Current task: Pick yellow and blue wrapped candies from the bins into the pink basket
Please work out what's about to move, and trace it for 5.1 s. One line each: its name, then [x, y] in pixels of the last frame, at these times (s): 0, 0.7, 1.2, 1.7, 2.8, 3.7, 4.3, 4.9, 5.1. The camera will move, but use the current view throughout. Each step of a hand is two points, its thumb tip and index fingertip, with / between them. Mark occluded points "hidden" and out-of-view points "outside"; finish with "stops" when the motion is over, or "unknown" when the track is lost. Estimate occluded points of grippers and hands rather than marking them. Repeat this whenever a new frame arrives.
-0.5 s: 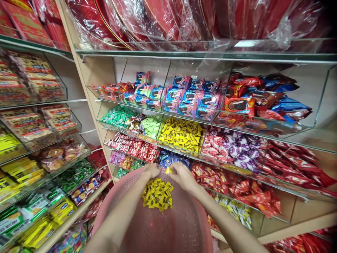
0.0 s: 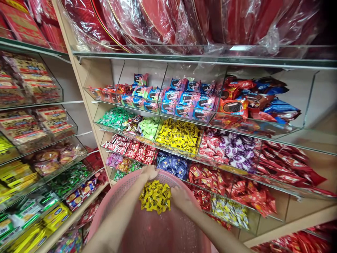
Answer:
pink plastic basket: [152, 218] [150, 205] [150, 203] [151, 210] [153, 209] [154, 219] [150, 212] [147, 204] [147, 203]
right hand: [172, 192]/[170, 194] [186, 139]/[186, 139] [187, 137]/[187, 137] [171, 175]/[174, 178] [178, 151]/[181, 151] [168, 180]/[163, 171] [168, 184]/[165, 176] [171, 181]/[166, 176] [169, 168]/[165, 164]

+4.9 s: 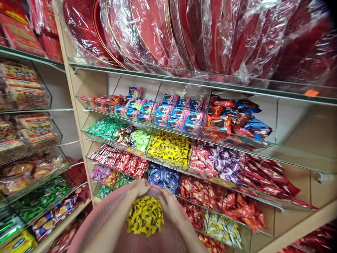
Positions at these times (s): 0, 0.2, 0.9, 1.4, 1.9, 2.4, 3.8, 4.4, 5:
pink plastic basket: [134, 226] [135, 226] [138, 232] [137, 241] [137, 242] [137, 232] [139, 252] [138, 234] [138, 234]
right hand: [162, 197]/[157, 192] [160, 182]/[156, 179] [170, 153]/[174, 151] [170, 153]/[174, 152] [156, 198]/[157, 194] [157, 175]/[159, 175] [160, 202]/[161, 200] [156, 183]/[157, 181] [172, 157]/[174, 154]

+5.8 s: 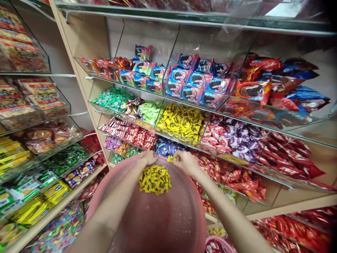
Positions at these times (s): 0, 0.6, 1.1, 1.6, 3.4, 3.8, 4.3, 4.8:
pink plastic basket: [147, 209] [147, 205] [145, 195] [147, 195] [146, 200] [146, 195] [146, 194] [148, 201]
yellow wrapped candy: [171, 159] [168, 178] hidden hidden hidden hidden hidden hidden
right hand: [173, 161]/[175, 159] [168, 182]/[169, 181] [166, 176]/[168, 177] [173, 123]/[168, 118] [171, 177]/[167, 174] [172, 162]/[170, 162] [166, 127]/[170, 126] [175, 132]/[174, 135]

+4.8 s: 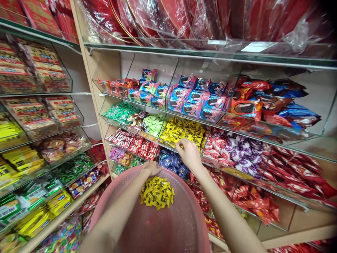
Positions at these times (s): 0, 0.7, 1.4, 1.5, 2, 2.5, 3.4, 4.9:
pink plastic basket: [150, 215] [150, 217] [149, 216] [149, 214] [148, 208] [148, 208] [149, 217] [152, 215]
yellow wrapped candy: [181, 145] [174, 186] hidden hidden hidden hidden hidden hidden
yellow wrapped candy: hidden hidden hidden hidden hidden [180, 136] [169, 177] [168, 171]
left hand: [164, 168]/[157, 169] [165, 167]/[158, 169] [164, 167]/[157, 168] [164, 167]/[157, 168] [164, 167]/[157, 169] [164, 166]/[157, 169] [163, 168]/[157, 168] [164, 164]/[164, 168]
right hand: [177, 144]/[177, 147] [179, 187]/[178, 187] [177, 190]/[174, 192] [175, 191]/[172, 194] [179, 139]/[180, 140] [182, 137]/[181, 137] [173, 177]/[171, 179] [170, 166]/[169, 167]

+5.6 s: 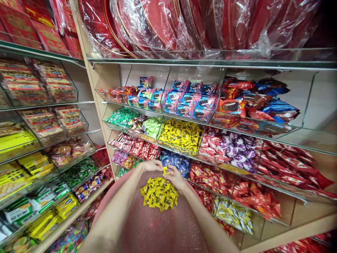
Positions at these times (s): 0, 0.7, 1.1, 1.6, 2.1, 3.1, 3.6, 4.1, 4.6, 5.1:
pink plastic basket: [152, 214] [152, 220] [151, 220] [153, 212] [156, 205] [155, 211] [153, 219] [152, 219] [153, 221] [151, 218]
yellow wrapped candy: [165, 171] [165, 174] [163, 179] hidden hidden hidden hidden hidden hidden hidden
yellow wrapped candy: hidden hidden hidden hidden hidden [169, 162] [168, 172] [168, 172] [169, 173] [164, 178]
left hand: [164, 172]/[162, 171] [163, 173]/[161, 171] [166, 162]/[162, 170] [165, 161]/[160, 168] [168, 170]/[164, 171] [162, 167]/[164, 166] [166, 171]/[164, 172] [166, 173]/[165, 173] [166, 174]/[166, 174] [168, 171]/[161, 173]
right hand: [163, 176]/[167, 167] [166, 179]/[166, 170] [166, 180]/[162, 178] [161, 177]/[157, 177] [174, 138]/[172, 137] [170, 162]/[169, 167] [168, 172]/[167, 175] [169, 173]/[169, 176] [171, 175]/[172, 177] [168, 179]/[170, 183]

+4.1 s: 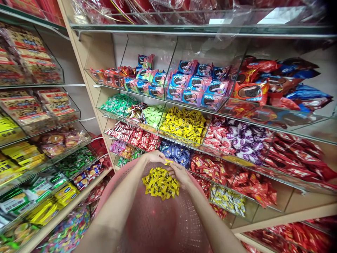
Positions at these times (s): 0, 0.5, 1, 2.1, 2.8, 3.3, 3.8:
pink plastic basket: [153, 209] [154, 210] [151, 208] [154, 189] [154, 199] [153, 205] [154, 198]
yellow wrapped candy: [168, 162] [170, 164] [164, 168] hidden hidden hidden hidden
yellow wrapped candy: hidden hidden hidden hidden [185, 125] [173, 170] hidden
left hand: [167, 164]/[165, 164] [167, 164]/[166, 164] [168, 162]/[161, 164] [167, 158]/[162, 159] stops
right hand: [170, 163]/[169, 166] [172, 166]/[172, 168] [168, 169]/[170, 174] [186, 129]/[183, 128] [187, 129]/[184, 128] [175, 173]/[173, 170] [176, 170]/[174, 168]

